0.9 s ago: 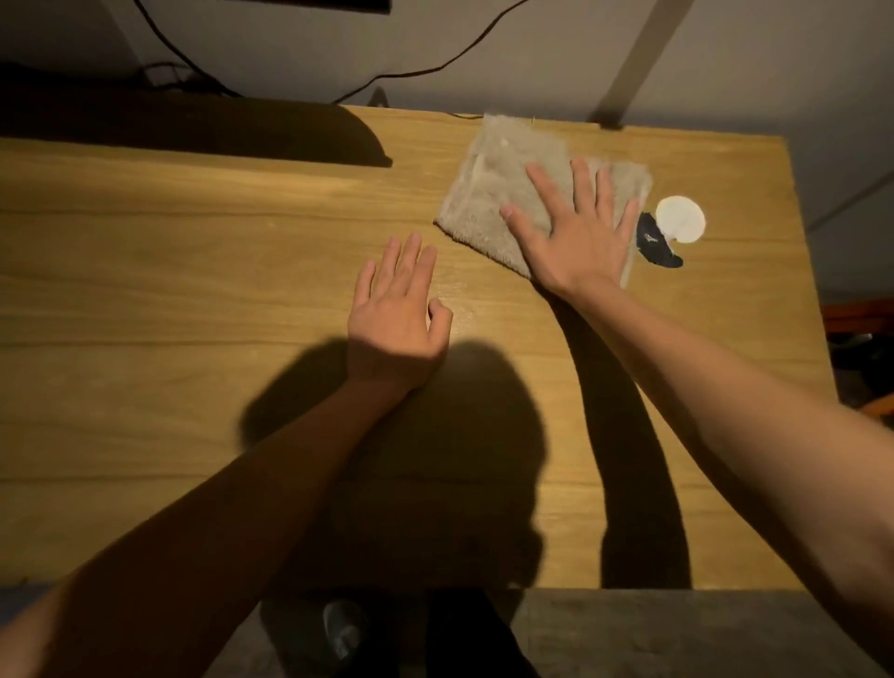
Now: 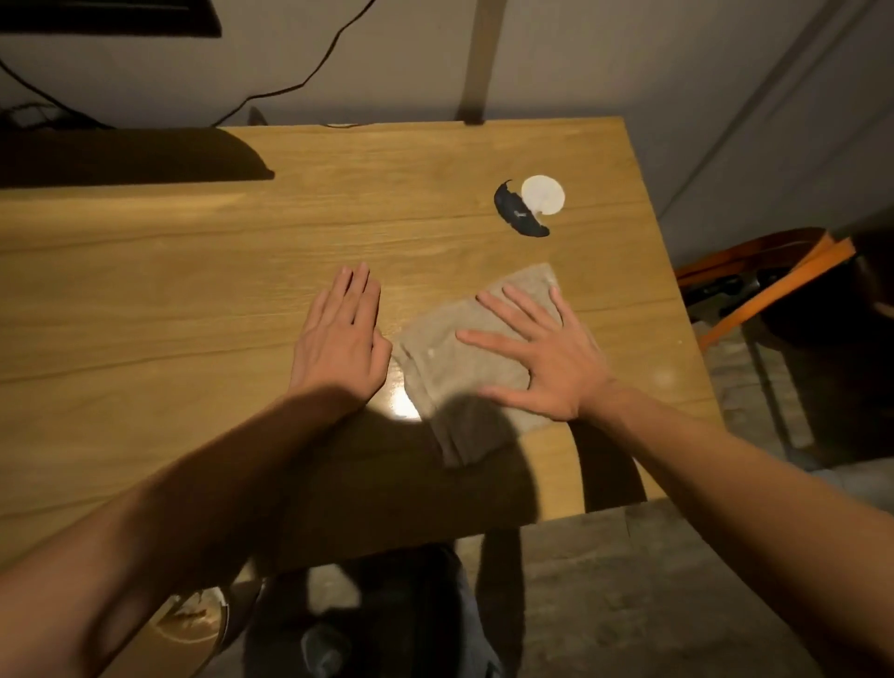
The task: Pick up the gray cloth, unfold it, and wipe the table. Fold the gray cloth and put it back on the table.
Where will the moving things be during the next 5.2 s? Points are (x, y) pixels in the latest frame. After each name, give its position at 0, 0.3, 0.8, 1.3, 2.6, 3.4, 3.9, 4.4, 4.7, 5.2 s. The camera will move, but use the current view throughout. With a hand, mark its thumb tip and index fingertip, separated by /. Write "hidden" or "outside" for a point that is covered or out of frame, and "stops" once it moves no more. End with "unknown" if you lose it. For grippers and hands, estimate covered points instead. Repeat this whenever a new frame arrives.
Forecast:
gray cloth: (486, 363) (512, 216) (566, 153) (597, 247) (630, 438) (608, 260) (634, 377) (554, 462) (508, 481) (487, 492)
left hand: (377, 329)/(369, 275) (446, 270)/(435, 217) (461, 245)/(451, 201) (469, 253)/(454, 212) (458, 431)/(451, 377) (462, 417)/(456, 353) (468, 419)/(459, 361) (475, 514)/(464, 468) (464, 508)/(432, 484) (463, 521)/(460, 493)
right hand: (480, 387)/(463, 329) (499, 219)/(497, 175) (552, 138)/(572, 117) (578, 260)/(601, 218) (594, 462)/(628, 404) (602, 252)/(630, 222) (611, 389)/(646, 354) (518, 489)/(556, 440) (476, 529)/(492, 469) (500, 495)/(525, 431)

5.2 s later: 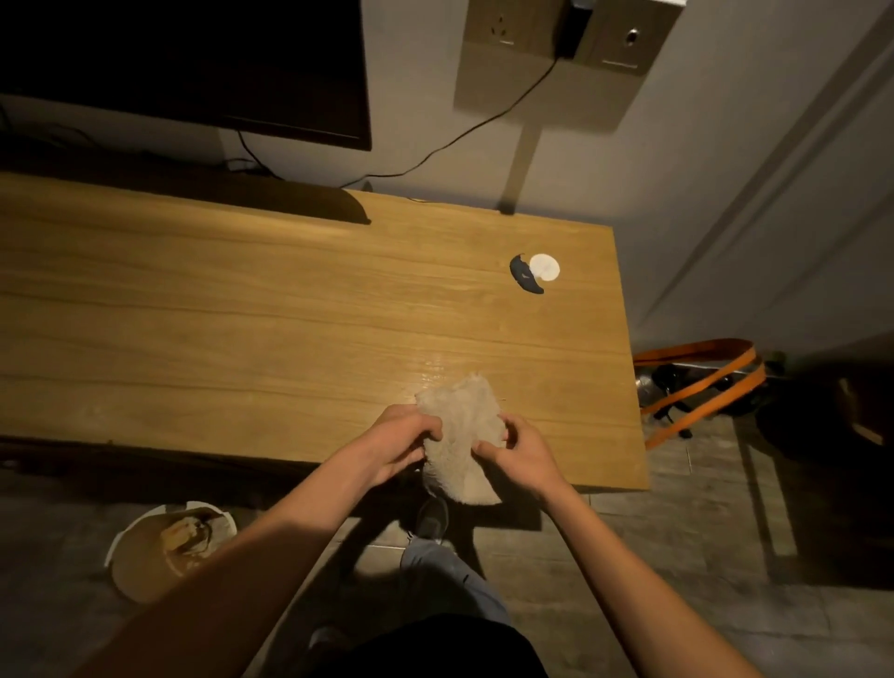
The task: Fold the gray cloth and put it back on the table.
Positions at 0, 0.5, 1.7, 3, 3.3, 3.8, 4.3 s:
gray cloth: (462, 438) (401, 439) (17, 558) outside outside outside outside
left hand: (443, 439)/(445, 428) (400, 426)/(412, 414) outside outside outside outside outside
right hand: (471, 444)/(499, 415) (396, 439)/(371, 369) (147, 469)/(132, 457) outside outside outside outside/(5, 188)

